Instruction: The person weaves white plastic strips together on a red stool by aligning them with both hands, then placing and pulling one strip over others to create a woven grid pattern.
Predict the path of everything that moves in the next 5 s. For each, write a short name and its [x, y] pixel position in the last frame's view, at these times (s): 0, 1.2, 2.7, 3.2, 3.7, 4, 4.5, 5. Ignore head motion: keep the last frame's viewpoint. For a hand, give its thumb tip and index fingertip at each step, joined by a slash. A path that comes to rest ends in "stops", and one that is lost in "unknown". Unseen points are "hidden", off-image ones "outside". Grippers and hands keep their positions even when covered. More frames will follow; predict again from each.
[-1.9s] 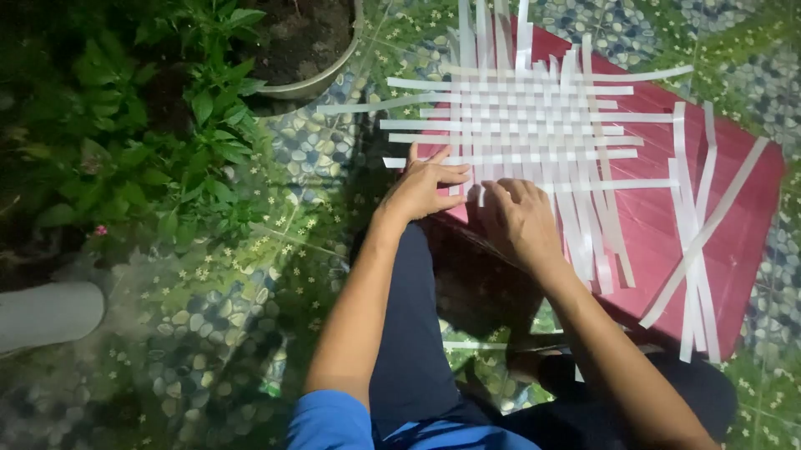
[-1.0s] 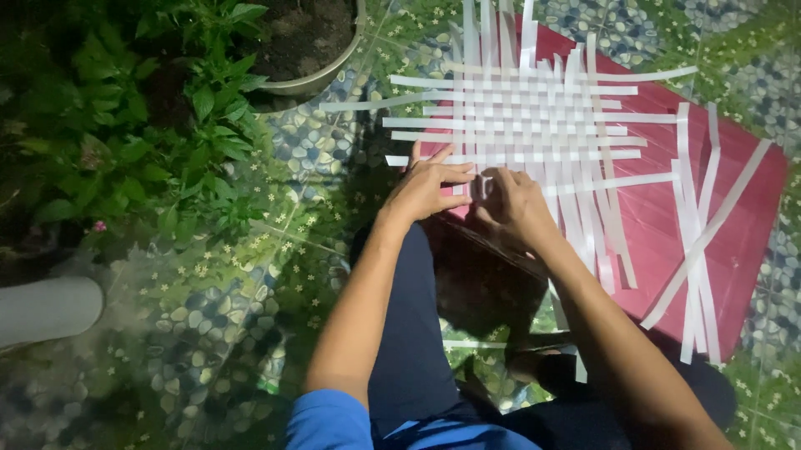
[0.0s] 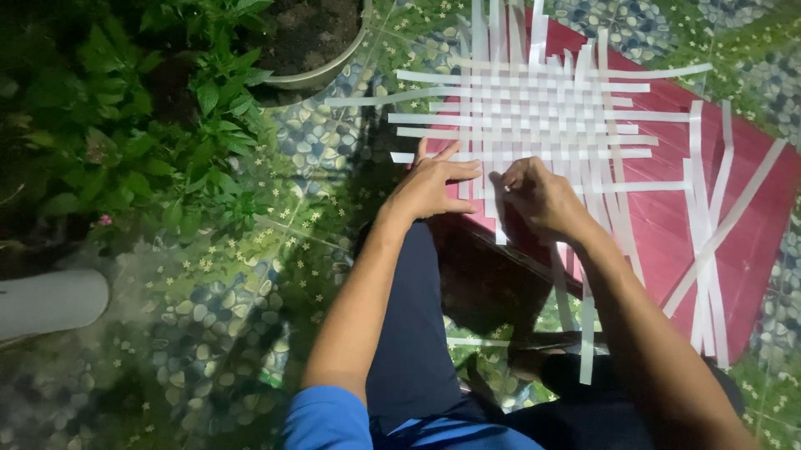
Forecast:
white plastic strip: [576, 189] [574, 190] [570, 190] [553, 188] [553, 187] [543, 186] [533, 180] [547, 180]
left hand: [477, 213]/[481, 176] [472, 187]/[478, 172] [460, 240]/[463, 145] [457, 235]/[471, 144] [459, 237]/[471, 146] [461, 237]/[473, 148] [464, 239]/[475, 148] [577, 252]/[601, 213]
right hand: [507, 199]/[511, 180] [501, 189]/[512, 164] [667, 196]/[660, 179] [659, 207]/[663, 189] [650, 196]/[646, 187] [635, 194]/[636, 184] [631, 186]/[634, 178] [589, 194]/[590, 173]

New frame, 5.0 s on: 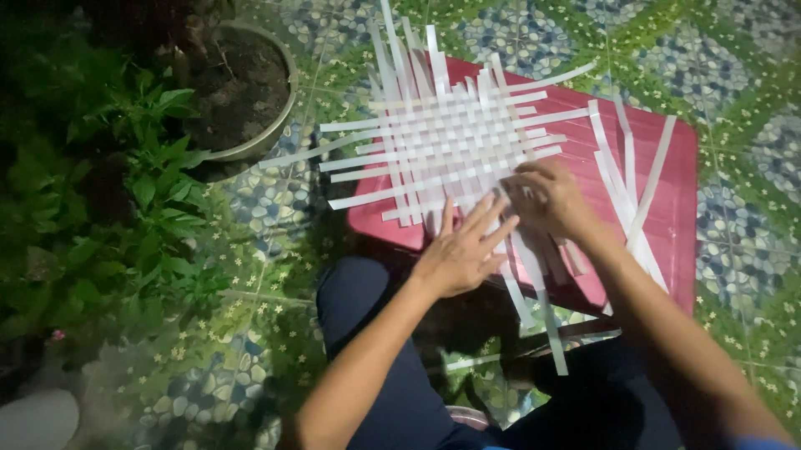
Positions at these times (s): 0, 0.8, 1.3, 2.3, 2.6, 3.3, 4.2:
white plastic strip: [476, 196] [475, 193] [474, 186] [475, 186] [472, 185] stops
left hand: [508, 258]/[520, 218] [506, 270]/[492, 260] [504, 267]/[502, 255] [501, 265]/[492, 261] [502, 267]/[494, 262] [506, 267]/[506, 253] [503, 265]/[513, 244]
right hand: [513, 201]/[508, 183] [468, 204]/[462, 189] [467, 196]/[463, 180] [454, 176]/[456, 169] [454, 196]/[453, 183] [463, 190]/[462, 184] [496, 177]/[494, 176]

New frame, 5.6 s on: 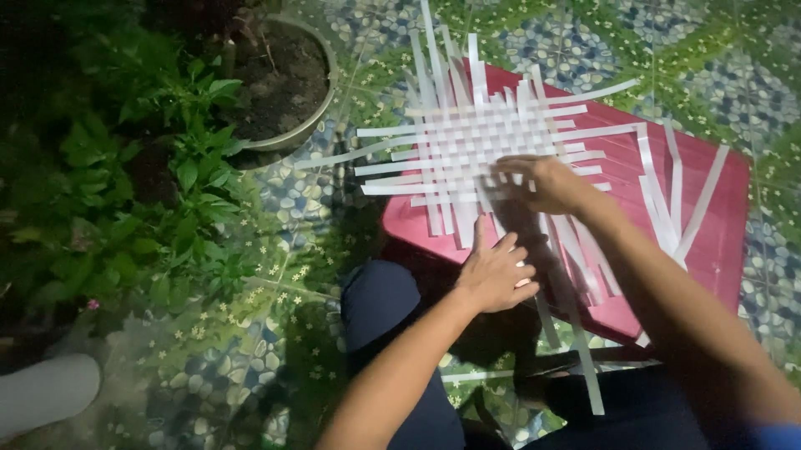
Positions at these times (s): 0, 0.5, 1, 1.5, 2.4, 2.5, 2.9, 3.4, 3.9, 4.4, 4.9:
left hand: [536, 286]/[527, 274] [581, 225]/[572, 169] [544, 251]/[526, 220] [527, 242]/[526, 226] [526, 256]/[517, 242] [526, 258]/[517, 244] [525, 257]/[517, 246] [527, 248]/[529, 215] [502, 278]/[496, 256] [514, 264]/[533, 223] [510, 268]/[495, 255]
right hand: [510, 194]/[497, 175] [524, 198]/[508, 185] [517, 194]/[505, 176] [516, 193]/[509, 182] [499, 194]/[499, 184] [506, 190]/[499, 181] [507, 188]/[498, 176] [490, 196]/[491, 186] [489, 195]/[487, 187] [491, 195]/[487, 185] [472, 193]/[472, 191]

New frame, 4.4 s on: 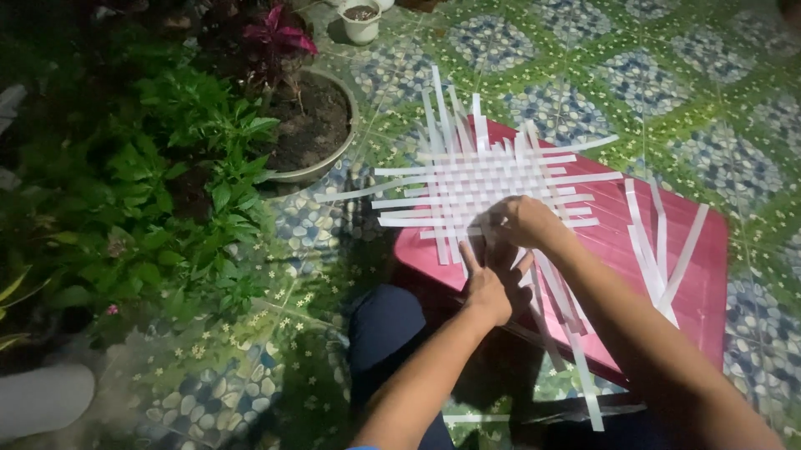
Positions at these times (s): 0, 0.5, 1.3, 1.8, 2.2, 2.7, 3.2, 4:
white plastic strip: [508, 229] [505, 226] [505, 224] [498, 238] stops
left hand: [508, 292]/[527, 256] [505, 298]/[492, 286] [514, 283]/[512, 252] [553, 294]/[545, 265] [557, 295]/[543, 265] [546, 306]/[531, 288] [527, 310]/[524, 291] [529, 308]/[525, 303]
right hand: [490, 231]/[487, 222] [474, 229]/[474, 227] [553, 232]/[544, 218] [546, 245]/[540, 235] [542, 241]/[538, 234] [525, 237]/[518, 233] [506, 244]/[497, 236] [505, 249]/[493, 236]

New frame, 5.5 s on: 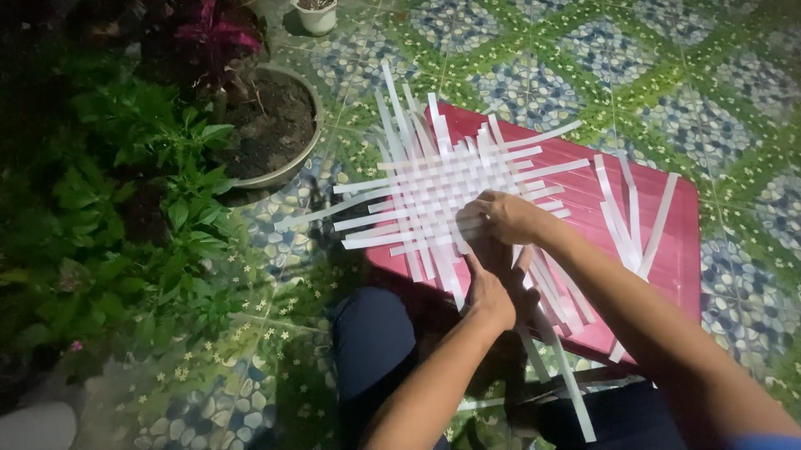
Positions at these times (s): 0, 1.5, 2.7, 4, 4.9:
white plastic strip: [481, 230] [480, 229] [483, 232] [483, 236] [488, 246]
left hand: [520, 302]/[512, 274] [524, 292]/[518, 258] [535, 286]/[530, 246] [522, 304]/[513, 286] [510, 301]/[497, 293]
right hand: [490, 229]/[472, 213] [496, 225]/[482, 219] [477, 235]/[464, 231] [476, 234]/[474, 235] [483, 251]/[480, 243]

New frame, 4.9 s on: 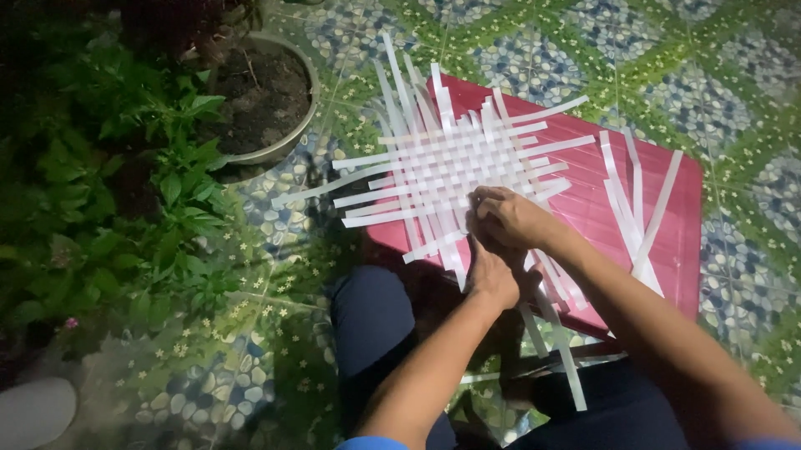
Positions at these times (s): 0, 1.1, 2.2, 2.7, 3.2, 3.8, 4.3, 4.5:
left hand: [508, 279]/[495, 271] [507, 299]/[505, 291] [429, 287]/[431, 267] [456, 251]/[448, 231] [451, 249]/[448, 230] [450, 245]/[449, 230] stops
right hand: [482, 228]/[479, 221] [478, 229]/[481, 224] [500, 243]/[491, 224] [468, 234]/[465, 216] [475, 239]/[468, 215] [469, 232]/[463, 210] [463, 228]/[461, 208] [463, 222]/[463, 209]

